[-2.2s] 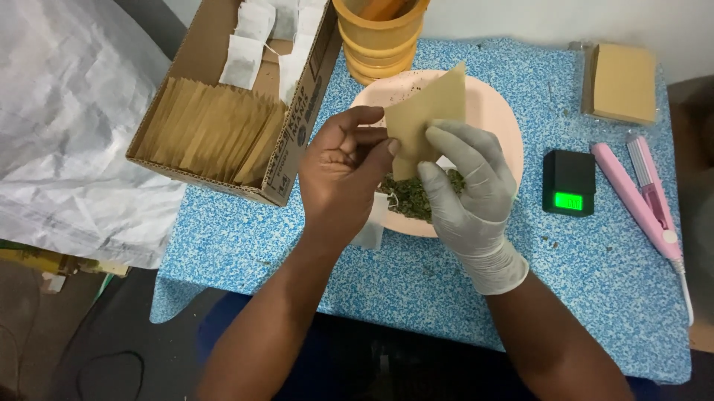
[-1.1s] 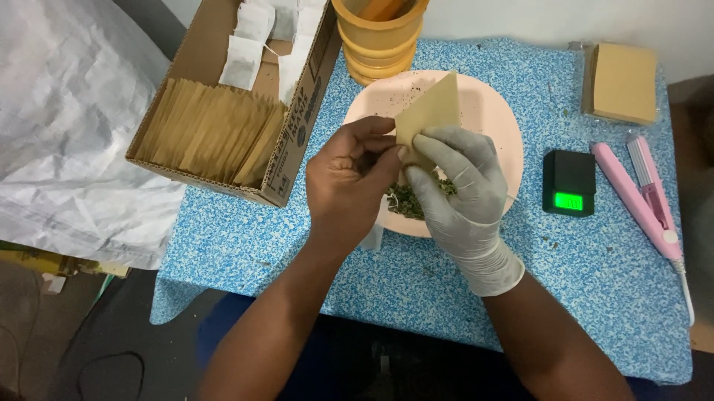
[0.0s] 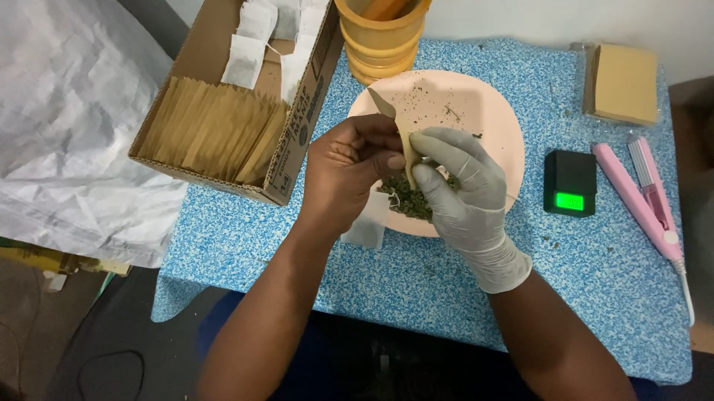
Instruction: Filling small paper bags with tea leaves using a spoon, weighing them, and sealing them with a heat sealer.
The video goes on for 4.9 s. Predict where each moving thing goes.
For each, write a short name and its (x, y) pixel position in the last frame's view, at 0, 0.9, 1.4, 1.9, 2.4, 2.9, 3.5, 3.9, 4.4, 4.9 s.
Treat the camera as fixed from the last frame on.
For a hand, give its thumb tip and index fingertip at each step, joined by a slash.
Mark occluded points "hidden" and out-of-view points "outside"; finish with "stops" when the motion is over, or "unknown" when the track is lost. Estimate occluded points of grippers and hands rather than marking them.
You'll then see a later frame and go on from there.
brown paper pouch: (399, 131) (397, 127) (397, 126) (397, 125) (396, 125) (396, 125) (398, 128) (383, 134) (386, 137) (363, 133)
left hand: (404, 154)/(396, 123) (401, 153)/(394, 126) (402, 152)/(394, 124) (398, 148)/(392, 122) (398, 149)/(395, 128) (396, 147)/(398, 133) (404, 152)/(402, 148) (400, 159)/(401, 158) (394, 157)/(393, 161) (401, 155)/(403, 162)
right hand: (414, 165)/(422, 135) (410, 173)/(420, 136) (412, 168)/(419, 137) (409, 168)/(418, 139) (411, 167)/(418, 139) (414, 167)/(419, 139) (411, 165)/(422, 142) (428, 156)/(421, 153) (436, 159)/(412, 161) (420, 149)/(415, 155)

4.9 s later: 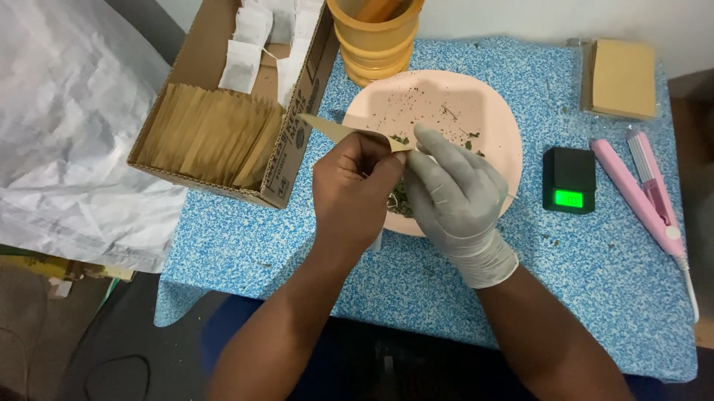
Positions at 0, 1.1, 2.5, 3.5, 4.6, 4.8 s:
brown paper pouch: (357, 134) (367, 148) (358, 159) (369, 161) (385, 190) (374, 180)
left hand: (395, 155)/(397, 161) (355, 137)/(318, 89) (314, 127)/(328, 103) (353, 128)/(348, 95) (386, 223)/(410, 140) (376, 209)/(393, 138)
right hand: (414, 149)/(409, 154) (407, 168)/(415, 161) (389, 175)/(404, 188) (394, 170)/(385, 156) (410, 161)/(421, 178) (411, 163)/(423, 190)

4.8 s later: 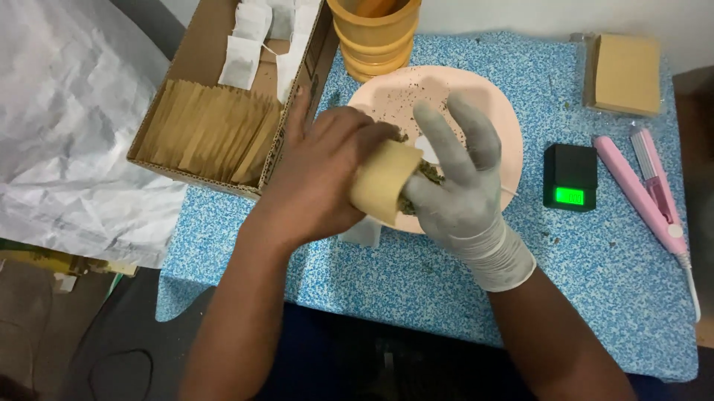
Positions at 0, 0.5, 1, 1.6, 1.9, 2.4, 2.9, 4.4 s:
brown paper pouch: (374, 176) (364, 164) (380, 177) (386, 184) (387, 168) (389, 147) (385, 147) (384, 194)
left hand: (377, 205)/(394, 133) (372, 188)/(380, 127) (379, 205)/(399, 136) (381, 206)/(405, 136) (340, 176)/(368, 110) (307, 139)/(326, 137) (310, 139)/(328, 138) (372, 233)/(408, 152)
right hand: (412, 159)/(423, 187) (410, 170)/(394, 182) (428, 177)/(425, 206) (440, 187)/(441, 219) (427, 173)/(399, 185) (401, 164)/(396, 162) (390, 178)/(382, 148) (432, 201)/(436, 220)

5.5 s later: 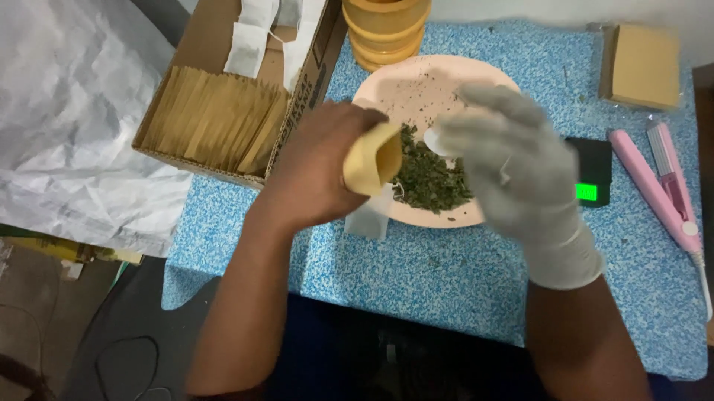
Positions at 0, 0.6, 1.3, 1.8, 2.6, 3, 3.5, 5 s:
brown paper pouch: (368, 159) (360, 153) (332, 141) (333, 145) (331, 145) (329, 145) (322, 144) (322, 146)
left hand: (376, 190)/(388, 134) (374, 173)/(383, 115) (356, 165)/(354, 103) (350, 171)/(350, 108) (348, 172)/(350, 109) (346, 172)/(348, 109) (342, 168)/(340, 104) (340, 170)/(341, 109)
right hand: (464, 142)/(440, 136) (469, 135)/(454, 119) (408, 174)/(384, 161) (398, 196)/(378, 176) (394, 188)/(386, 147) (390, 194)/(367, 174) (440, 155)/(427, 133) (390, 197)/(379, 190)

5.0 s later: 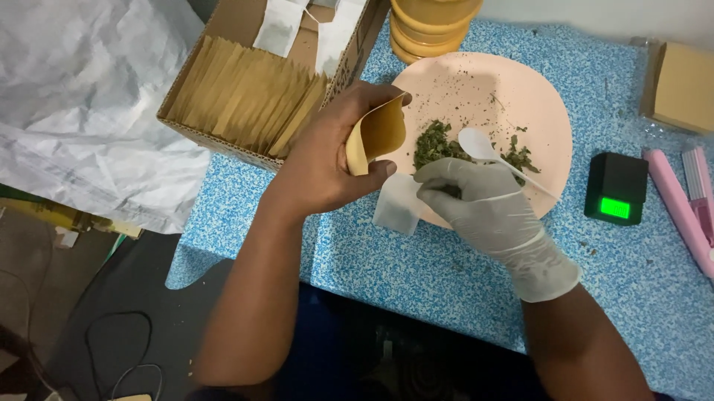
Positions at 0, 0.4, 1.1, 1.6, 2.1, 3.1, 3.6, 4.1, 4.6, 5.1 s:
brown paper pouch: (375, 135) (376, 135) (378, 137) (396, 148) (424, 144) (437, 150) (435, 146) (440, 148) stops
white filled tea bag: (398, 204) (398, 204) (397, 209) (423, 193) (513, 137) (504, 133) (487, 131) (483, 136) (490, 138) (486, 141)
left hand: (390, 162)/(402, 98) (392, 164)/(402, 98) (393, 166)/(403, 102) (408, 176)/(421, 113) (434, 159)/(427, 105) (429, 176)/(429, 109) (434, 173)/(422, 104) (432, 176)/(430, 107) (435, 167)/(436, 109) (431, 175)/(435, 111)
right hand: (427, 194)/(415, 186) (419, 197)/(415, 176) (414, 190)/(416, 182) (449, 180)/(446, 175) (537, 133)/(553, 121) (524, 128)/(536, 121) (500, 137)/(511, 126) (474, 144)/(485, 128) (477, 139)/(483, 131) (480, 142)/(483, 132)

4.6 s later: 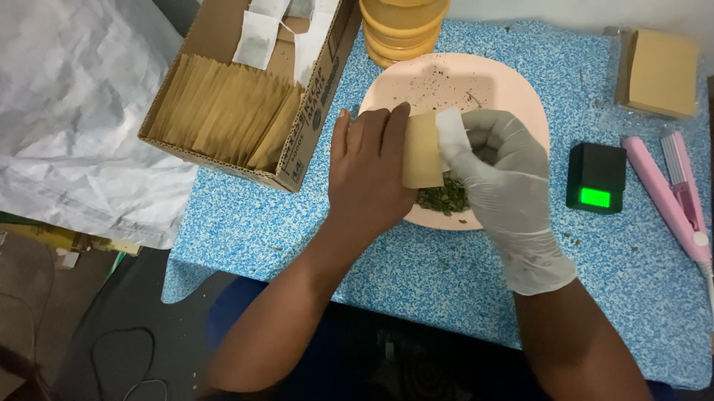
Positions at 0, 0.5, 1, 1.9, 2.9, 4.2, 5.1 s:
brown paper pouch: (416, 150) (415, 150) (416, 152) (416, 162) (410, 193) (420, 167) (431, 153)
white filled tea bag: (448, 136) (447, 139) (445, 143) (441, 153) hidden hidden hidden
left hand: (410, 167)/(405, 111) (408, 175)/(404, 112) (414, 173)/(406, 113) (435, 193)/(427, 124) (411, 215)/(463, 167) (386, 164)/(413, 133) (381, 148)/(400, 113)
right hand: (444, 137)/(451, 129) (448, 140)/(451, 130) (455, 148)/(454, 129) (450, 158)/(440, 153) (418, 200)/(434, 196) (426, 181)/(449, 187) (460, 176)/(462, 174)

